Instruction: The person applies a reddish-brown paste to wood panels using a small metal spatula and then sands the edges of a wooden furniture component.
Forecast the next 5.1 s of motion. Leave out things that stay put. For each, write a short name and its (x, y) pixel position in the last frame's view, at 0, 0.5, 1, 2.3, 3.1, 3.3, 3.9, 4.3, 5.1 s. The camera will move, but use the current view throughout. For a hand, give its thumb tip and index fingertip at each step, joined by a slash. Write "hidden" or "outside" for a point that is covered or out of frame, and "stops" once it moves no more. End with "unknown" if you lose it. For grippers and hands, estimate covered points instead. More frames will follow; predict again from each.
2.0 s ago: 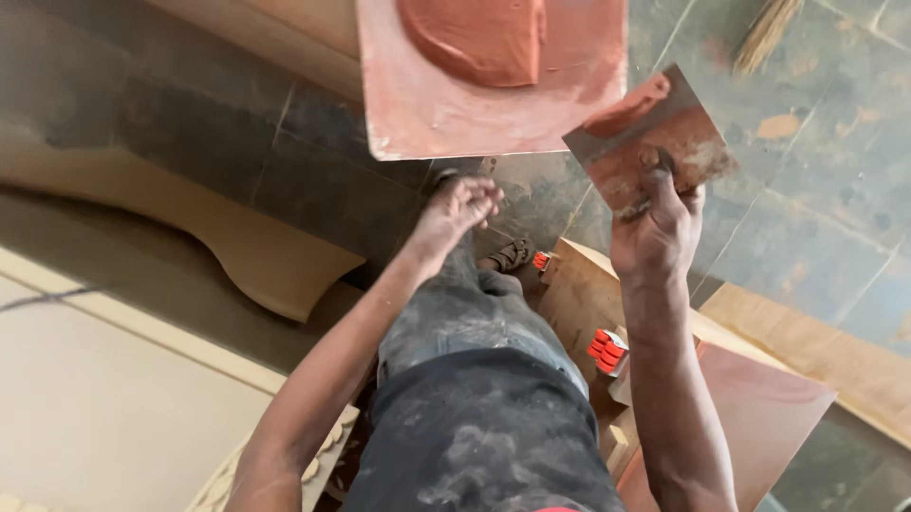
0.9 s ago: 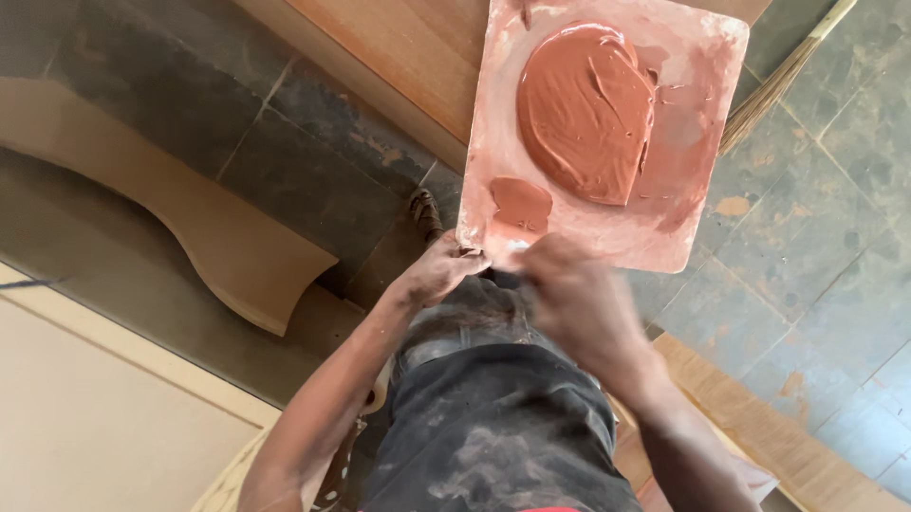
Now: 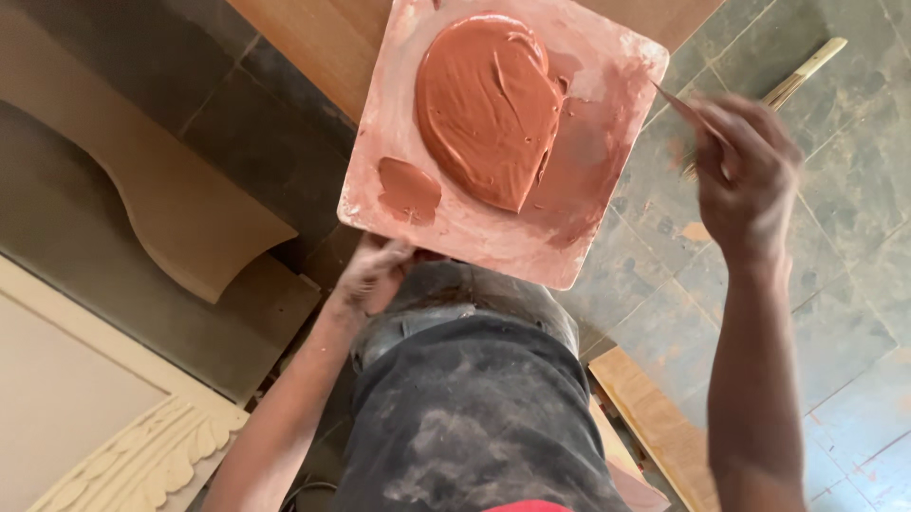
pink square putty mixing board: (504, 128) (510, 130) (500, 126) (559, 9) (595, 40) (588, 43) (587, 36) (582, 24) (577, 2)
small flat metal putty scraper: (693, 121) (593, 242) (602, 131) (633, 73) (695, 70) (624, 79) (593, 124) (667, 66) (595, 109)
left hand: (411, 243)/(409, 201) (462, 257)/(472, 260) (451, 247)/(471, 254) outside (507, 4)/outside outside outside outside outside
right hand: (709, 140)/(703, 121) (628, 245)/(590, 229) (635, 136)/(600, 115) (667, 103)/(643, 60) (712, 87)/(707, 113) (643, 63)/(645, 80) (632, 140)/(594, 111) (677, 89)/(677, 59) (628, 130)/(593, 107)

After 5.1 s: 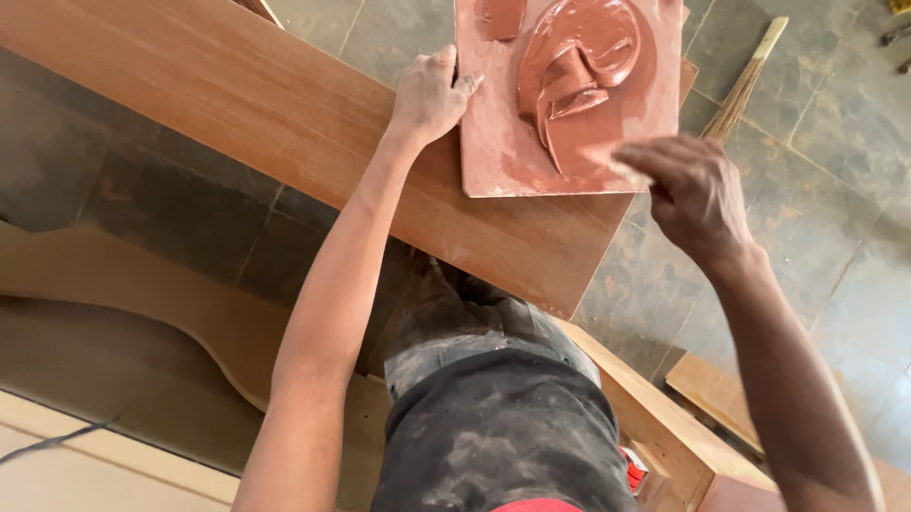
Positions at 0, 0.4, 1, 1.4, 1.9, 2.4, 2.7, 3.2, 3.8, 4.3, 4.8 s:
small flat metal putty scraper: (619, 161) (573, 176) (602, 116) (594, 185) (357, 125) outside outside outside outside outside outside
left hand: (478, 74)/(452, 75) (451, 74)/(440, 38) (503, 175)/(498, 157) (459, 191)/(453, 176) (335, 189)/(320, 189) outside outside outside outside outside outside
right hand: (654, 169)/(617, 160) (601, 182)/(572, 175) (609, 132)/(600, 111) (616, 190)/(591, 178) (391, 138)/(371, 131) (90, 159)/(90, 115) outside outside outside outside outside

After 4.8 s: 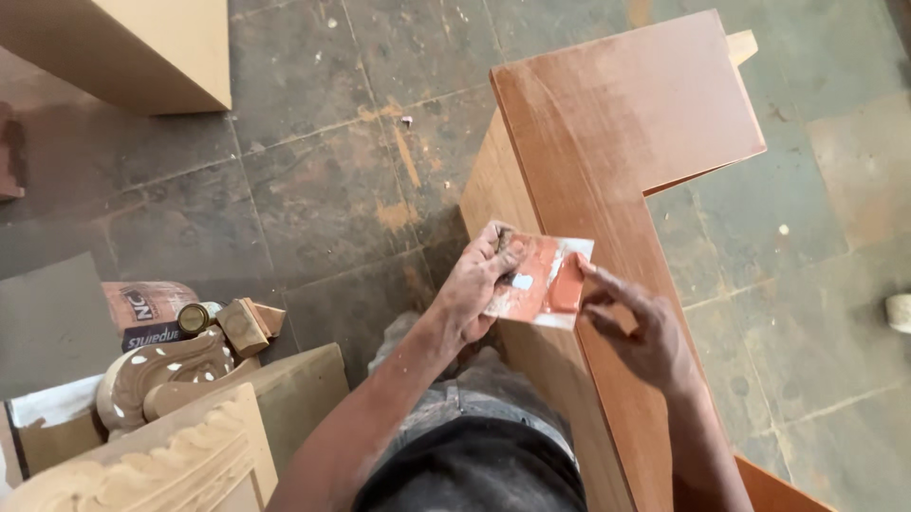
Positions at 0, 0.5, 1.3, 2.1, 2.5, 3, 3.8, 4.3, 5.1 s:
small flat metal putty scraper: (541, 280) (465, 132) (479, 22) outside outside outside outside outside outside
left hand: (518, 242)/(522, 239) (451, 89)/(454, 91) outside outside outside outside outside outside outside
right hand: (588, 314)/(586, 261) (507, 158)/(554, 76) (469, 88)/outside (556, 90)/(582, 40) (524, 45)/(541, 18) (552, 29)/outside (668, 73)/(662, 61) (676, 74)/(662, 50) (642, 67)/(637, 55)

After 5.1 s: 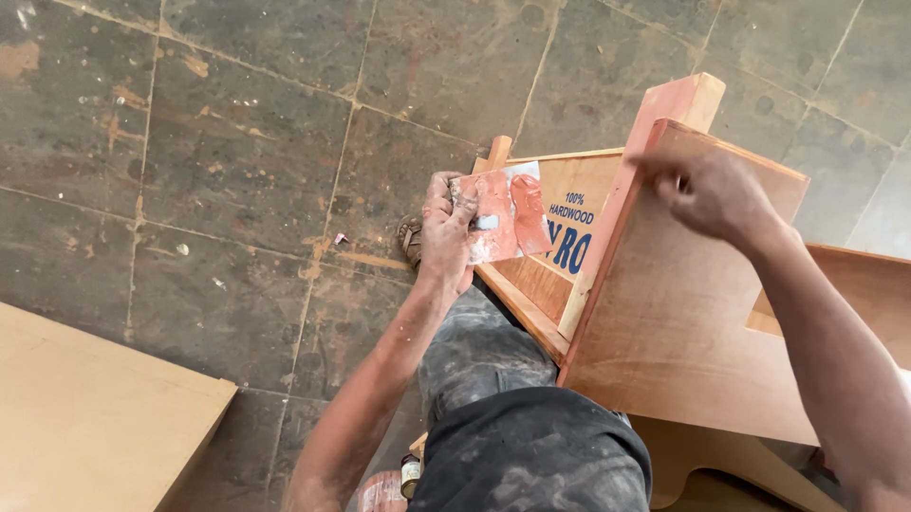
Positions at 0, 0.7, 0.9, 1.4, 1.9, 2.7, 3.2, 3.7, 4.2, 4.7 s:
small flat metal putty scraper: (504, 213) (506, 226) (505, 237) (465, 259) (450, 271) (496, 271) (487, 277) (482, 287) (485, 285) (503, 343)
left hand: (475, 183)/(473, 181) (478, 193)/(476, 190) (478, 208)/(475, 199) (439, 232)/(437, 225) (425, 240)/(424, 234) (470, 236)/(472, 226) (467, 244)/(466, 238) (465, 254)/(464, 250) (469, 253)/(469, 247) (499, 302)/(503, 290)
right hand: (663, 181)/(630, 152) (633, 254)/(607, 229) (614, 292)/(589, 258) (654, 279)/(611, 228) (672, 136)/(680, 149) (574, 383)/(560, 342) (587, 390)/(555, 332) (582, 350)/(566, 303) (556, 437)/(538, 385) (550, 423)/(540, 365)

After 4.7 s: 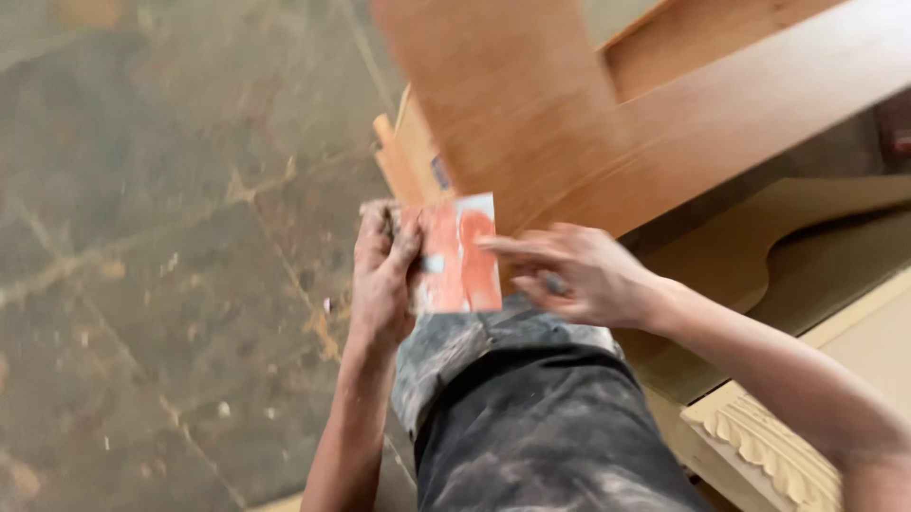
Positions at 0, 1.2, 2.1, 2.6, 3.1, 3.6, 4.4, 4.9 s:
small flat metal putty scraper: (450, 256) (602, 202) (602, 311) (613, 310) (609, 298) (624, 293) (623, 282) (619, 280)
left hand: (416, 226)/(413, 214) (557, 216)/(541, 213) (588, 350)/(583, 347) (603, 346)/(596, 343) (595, 334)/(584, 332) (606, 333)/(592, 331) (600, 319)/(588, 316) (594, 318)/(584, 314)
right hand: (539, 288)/(488, 248) (627, 153)/(623, 137) (476, 146)/(453, 192) (453, 146)/(448, 184) (453, 142)/(440, 184) (464, 141)/(466, 208) (489, 102)/(491, 182) (495, 94)/(493, 160)

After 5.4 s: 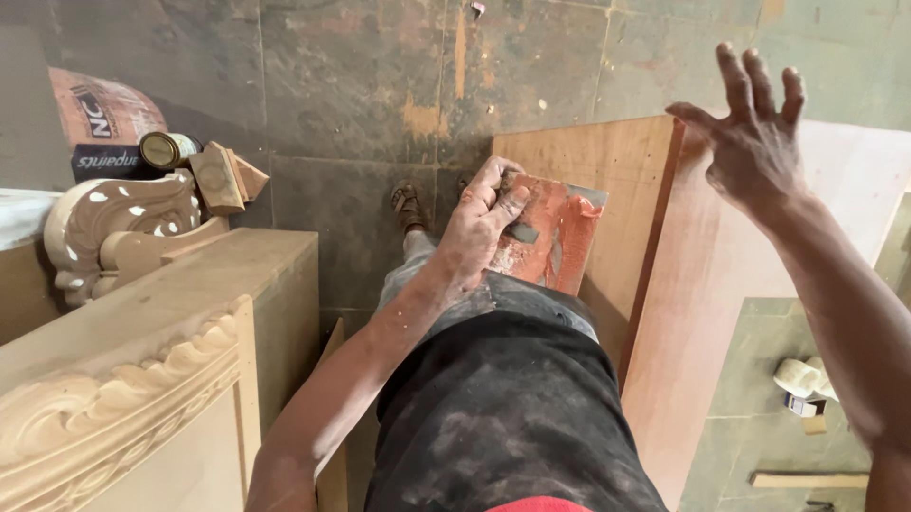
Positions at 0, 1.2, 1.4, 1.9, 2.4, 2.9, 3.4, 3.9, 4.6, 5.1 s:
small flat metal putty scraper: (547, 235) (511, 258) (496, 255) (505, 267) (557, 292) (567, 351) (549, 350) (481, 328) (469, 334) (459, 335)
left hand: (527, 184)/(528, 181) (499, 212)/(499, 208) (484, 209)/(485, 205) (489, 219)/(490, 215) (542, 252)/(543, 248) (558, 312)/(558, 304) (526, 313)/(526, 314) (453, 303)/(450, 297) (443, 307)/(441, 305) (434, 308)/(434, 309)
right hand: (737, 142)/(675, 113) (685, 228)/(639, 192) (710, 249)/(655, 219) (687, 166)/(670, 145) (658, 304)/(630, 278) (603, 358)/(602, 315) (582, 416)/(565, 386) (662, 272)/(636, 255) (645, 303)/(630, 262) (675, 275)/(676, 241)

